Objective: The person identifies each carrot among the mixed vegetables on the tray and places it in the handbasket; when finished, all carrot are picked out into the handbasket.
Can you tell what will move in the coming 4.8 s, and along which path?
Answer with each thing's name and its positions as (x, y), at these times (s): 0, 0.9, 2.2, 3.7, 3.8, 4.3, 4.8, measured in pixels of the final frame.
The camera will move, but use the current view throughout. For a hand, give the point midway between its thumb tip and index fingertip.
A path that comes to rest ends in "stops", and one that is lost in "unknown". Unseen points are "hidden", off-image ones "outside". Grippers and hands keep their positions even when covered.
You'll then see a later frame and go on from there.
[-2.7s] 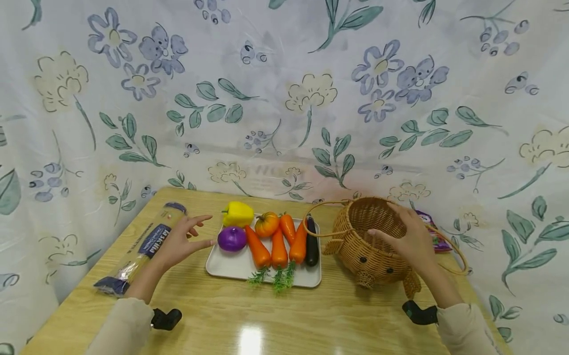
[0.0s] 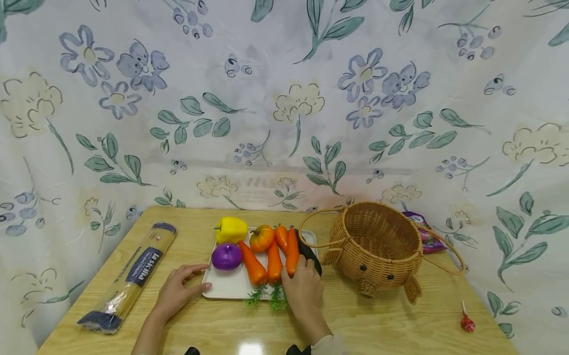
orange carrot with green leaves: (293, 252) (295, 264) (338, 241) (382, 214) (382, 214) (374, 217) (367, 224)
right hand: (285, 263) (295, 270) (343, 243) (388, 213) (388, 214) (377, 216) (368, 220)

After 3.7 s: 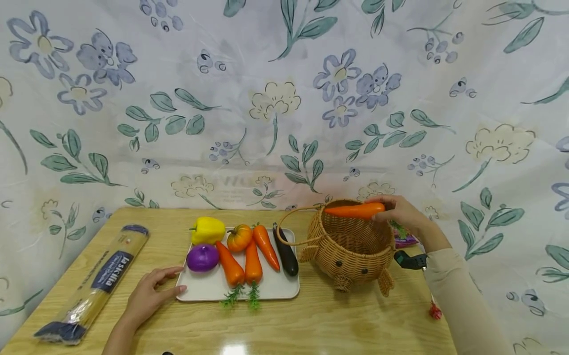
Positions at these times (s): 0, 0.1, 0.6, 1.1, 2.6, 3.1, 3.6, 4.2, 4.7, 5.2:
orange carrot with green leaves: (357, 211) (356, 211) (349, 214) (343, 221) (342, 234) (342, 236) stops
right hand: (363, 210) (362, 211) (353, 213) (345, 217) (346, 236) (345, 240) (339, 232) (317, 217) (265, 254) (247, 266)

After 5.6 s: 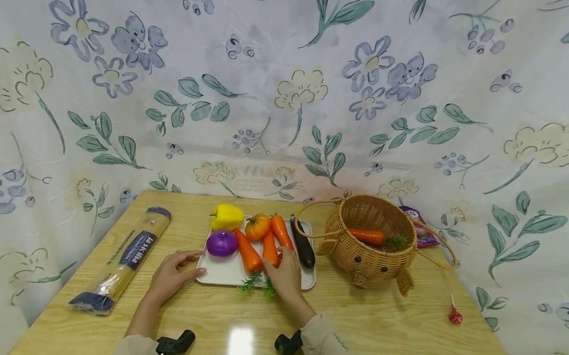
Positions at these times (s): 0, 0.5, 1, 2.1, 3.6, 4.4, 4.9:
orange carrot with green leaves: (270, 249) (274, 251) (277, 254) (293, 265) (303, 271) (324, 260) (345, 246)
right hand: (265, 253) (267, 258) (275, 265) (293, 271) (311, 273) (333, 262) (354, 249)

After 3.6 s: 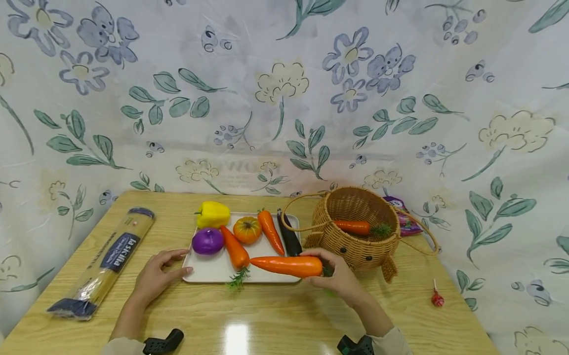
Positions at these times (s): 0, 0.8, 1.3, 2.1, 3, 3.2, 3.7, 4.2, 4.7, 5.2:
orange carrot with green leaves: (290, 265) (310, 254) (331, 238) (352, 202) (359, 201) (356, 201) (350, 203) (348, 205) (349, 208) (348, 211)
right hand: (297, 267) (319, 255) (339, 241) (360, 206) (364, 200) (361, 200) (351, 202) (349, 205) (346, 208) (346, 211)

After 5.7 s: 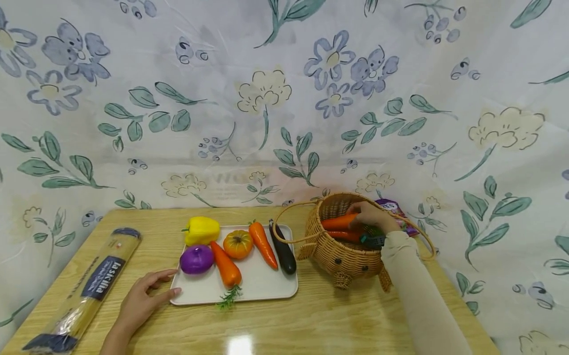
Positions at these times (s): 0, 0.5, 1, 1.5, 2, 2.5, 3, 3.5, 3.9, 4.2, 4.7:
right hand: (342, 221) (343, 222) (341, 219) (327, 209) (271, 217) (250, 226) (249, 231) (248, 234) stops

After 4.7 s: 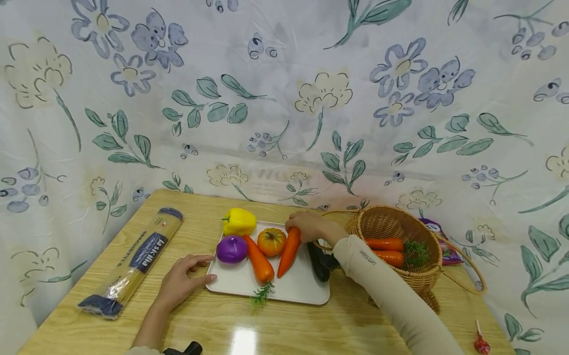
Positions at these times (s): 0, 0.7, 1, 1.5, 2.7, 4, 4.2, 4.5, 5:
orange carrot with short stem: (290, 249) (294, 244) (298, 243) (301, 242) (357, 235) (405, 227) (402, 227) (395, 226) (383, 227)
right hand: (290, 235) (294, 240) (299, 240) (303, 240) (363, 235) (412, 226) (407, 225) (398, 226) (383, 225)

